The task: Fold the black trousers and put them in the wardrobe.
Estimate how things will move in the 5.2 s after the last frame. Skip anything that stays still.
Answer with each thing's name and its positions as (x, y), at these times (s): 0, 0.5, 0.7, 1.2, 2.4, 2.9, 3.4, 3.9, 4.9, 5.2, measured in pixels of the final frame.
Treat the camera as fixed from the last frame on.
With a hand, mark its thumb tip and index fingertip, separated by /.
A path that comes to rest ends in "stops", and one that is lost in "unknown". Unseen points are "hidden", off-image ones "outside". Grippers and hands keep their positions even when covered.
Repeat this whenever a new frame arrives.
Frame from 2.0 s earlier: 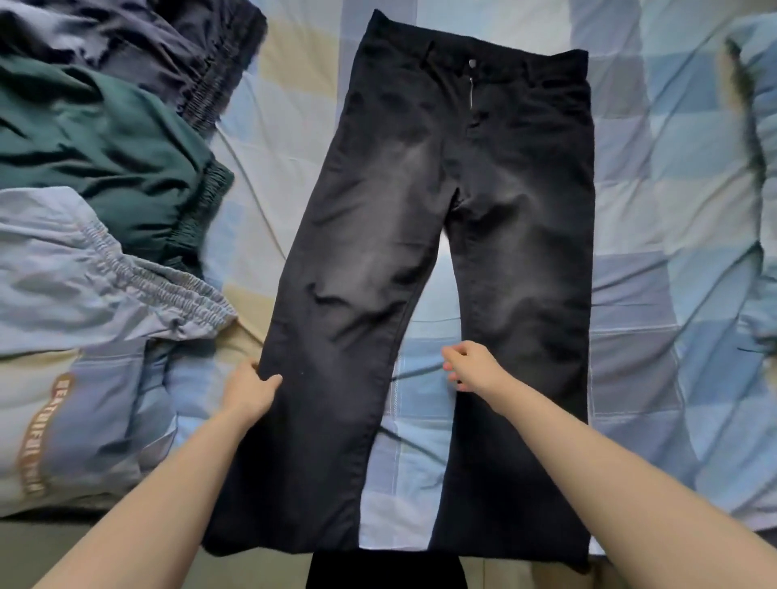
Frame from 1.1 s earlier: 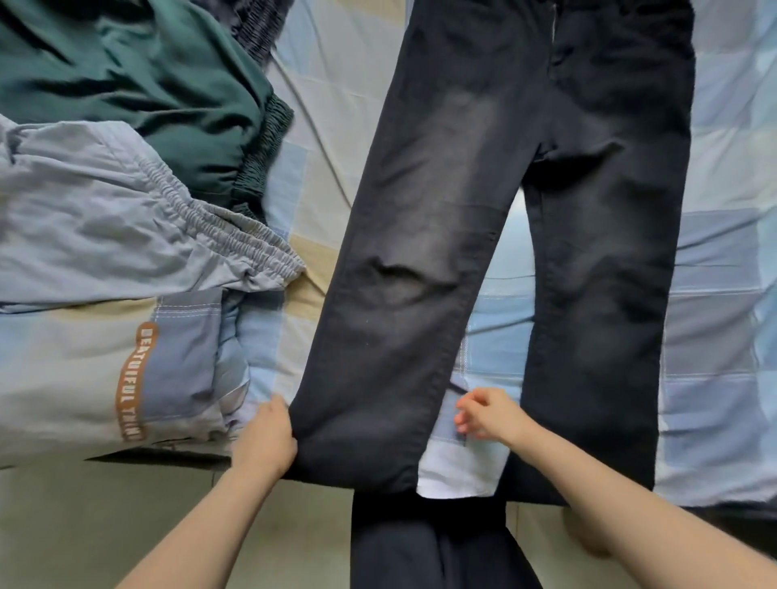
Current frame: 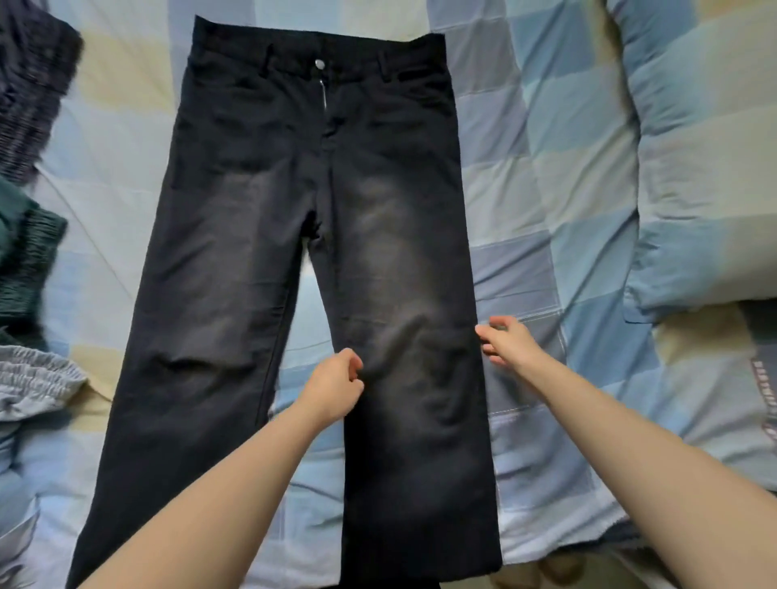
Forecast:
black trousers: (313, 231) (286, 219) (280, 209) (224, 226) (240, 253) (243, 268) (236, 288) (197, 326) (156, 375) (134, 412)
left hand: (352, 382)/(361, 371) (349, 223)/(338, 216) (310, 250)/(310, 234) (167, 196)/(171, 185) (157, 238)/(156, 247) (155, 240)/(155, 248) (157, 278)/(147, 285) (135, 345)/(128, 346) (90, 554)/(68, 554) (85, 578)/outside
right hand: (475, 328)/(486, 323) (334, 299)/(325, 251) (339, 203)/(345, 206) (189, 80)/(237, 73) (333, 238)/(327, 228) (337, 240)/(337, 243) (309, 250)/(315, 263) (234, 453)/(267, 435) (212, 559)/(215, 551) outside

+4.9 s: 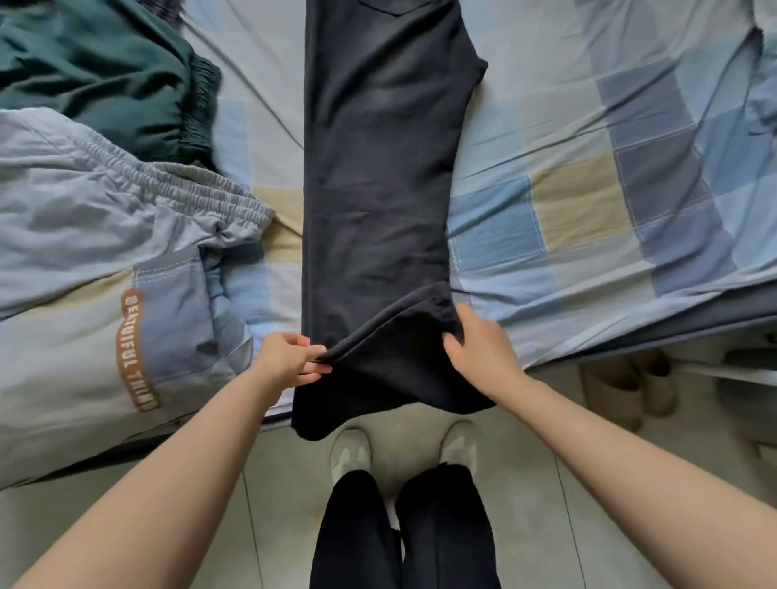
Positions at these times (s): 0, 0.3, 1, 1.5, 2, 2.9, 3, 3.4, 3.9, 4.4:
black trousers: (379, 170) (379, 191) (372, 190) (372, 201) (420, 198) (448, 141) (438, 137) (418, 142) (417, 153) (429, 175)
left hand: (316, 359)/(307, 351) (332, 364)/(328, 385) (274, 408)/(275, 415) (312, 377)/(302, 383) (396, 413)/(376, 399) (359, 291)/(367, 296) (323, 239)/(333, 249) (372, 301)/(354, 299) (372, 328)/(363, 326) (384, 359)/(377, 357)
right hand: (445, 335)/(448, 327) (367, 514)/(350, 495) (440, 378)/(438, 378) (424, 353)/(416, 364) (515, 407)/(528, 411) (553, 255)/(563, 259) (559, 203)/(548, 205) (481, 270)/(481, 273) (502, 302)/(503, 308) (516, 328)/(514, 333)

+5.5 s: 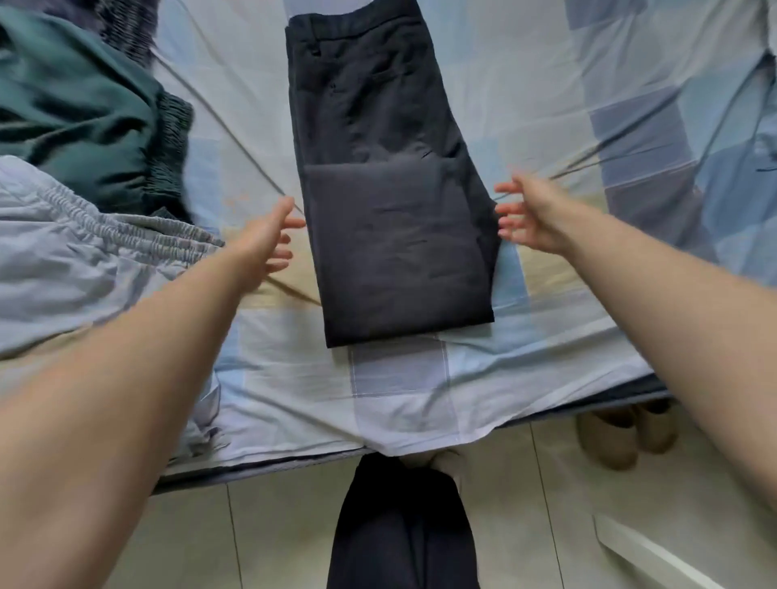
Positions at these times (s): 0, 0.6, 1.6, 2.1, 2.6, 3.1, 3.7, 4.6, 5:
black trousers: (391, 194) (390, 209) (387, 307) (385, 322) (384, 297) (383, 315) (386, 294) (386, 284) (386, 285)
left hand: (293, 199)/(308, 226) (350, 319)/(336, 321) (429, 350)/(418, 306) (420, 436)/(419, 434) (431, 332)/(414, 328) (293, 384)/(353, 383) (333, 358)/(357, 344) (329, 335)/(292, 298) (335, 285)/(297, 262)
right hand: (505, 178)/(489, 195) (467, 299)/(485, 314) (498, 353)/(501, 350) (463, 357)/(468, 352) (458, 321)/(446, 357) (477, 347)/(428, 364) (454, 330)/(416, 316) (476, 309)/(489, 280) (445, 264)/(460, 232)

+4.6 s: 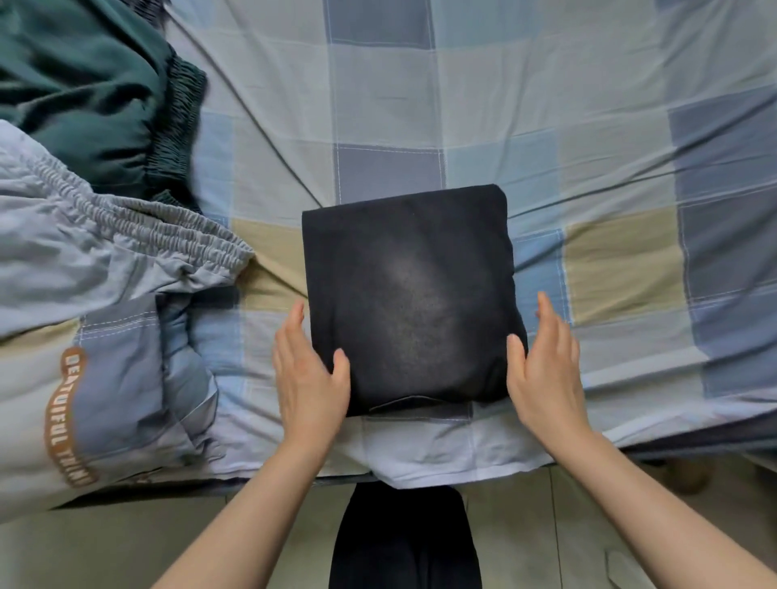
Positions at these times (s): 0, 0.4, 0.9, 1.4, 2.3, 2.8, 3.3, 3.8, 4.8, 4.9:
black trousers: (410, 298) (410, 299) (434, 380) outside hidden hidden hidden hidden hidden hidden
left hand: (341, 350)/(302, 305) (352, 294)/(311, 265) (379, 389)/(351, 347) outside unknown
right hand: (512, 337)/(531, 303) (481, 282)/(502, 245) (496, 383)/(524, 333) outside unknown

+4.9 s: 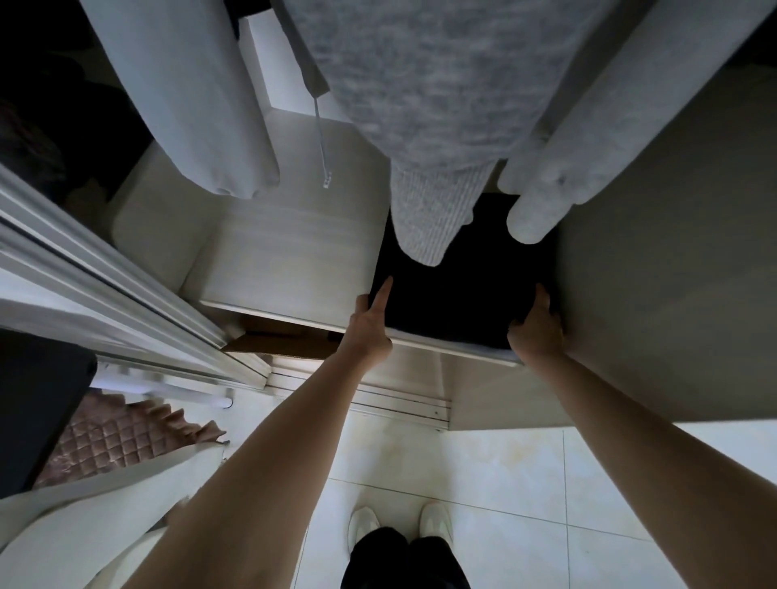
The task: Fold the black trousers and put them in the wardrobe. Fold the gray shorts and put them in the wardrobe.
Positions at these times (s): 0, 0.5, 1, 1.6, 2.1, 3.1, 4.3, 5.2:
black trousers: (467, 277) (473, 275) (537, 366) hidden hidden hidden hidden hidden
left hand: (376, 342)/(390, 276) (367, 351)/(369, 317) outside unknown
right hand: (519, 321)/(543, 285) (479, 350)/(487, 298) outside/(334, 520) unknown

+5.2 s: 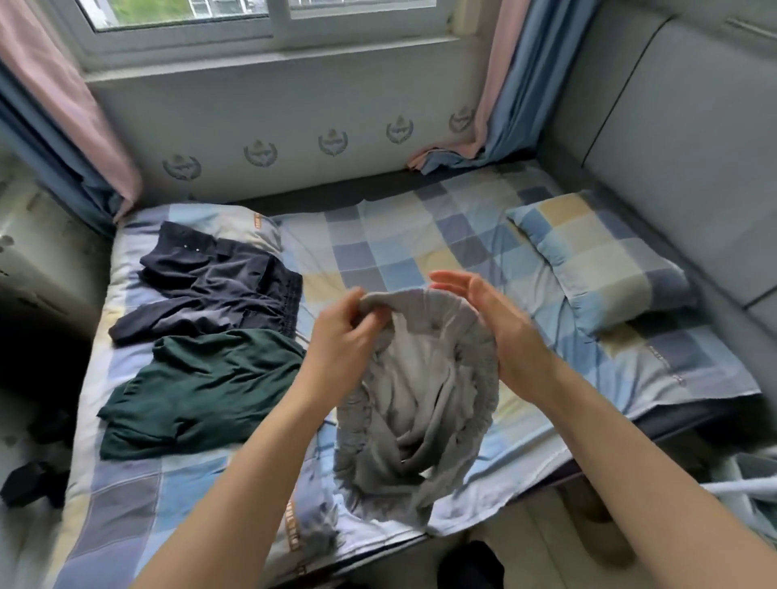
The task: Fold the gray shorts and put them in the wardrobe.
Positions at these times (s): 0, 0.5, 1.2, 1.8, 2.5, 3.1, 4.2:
gray drawstring shorts: (413, 401) (494, 332) (478, 351) (469, 338) (493, 416) (448, 429) (411, 384)
left hand: (384, 309)/(382, 323) (498, 241)/(491, 260) (341, 349)/(357, 342) (341, 321)/(356, 307) (368, 399)/(367, 387) (368, 391)/(368, 389) (459, 452)/(451, 452)
right hand: (461, 284)/(429, 283) (511, 387)/(500, 374) (575, 275)/(579, 276) (589, 282)/(596, 277) (588, 331)/(596, 343) (487, 347)/(486, 346) (445, 394)/(418, 391)

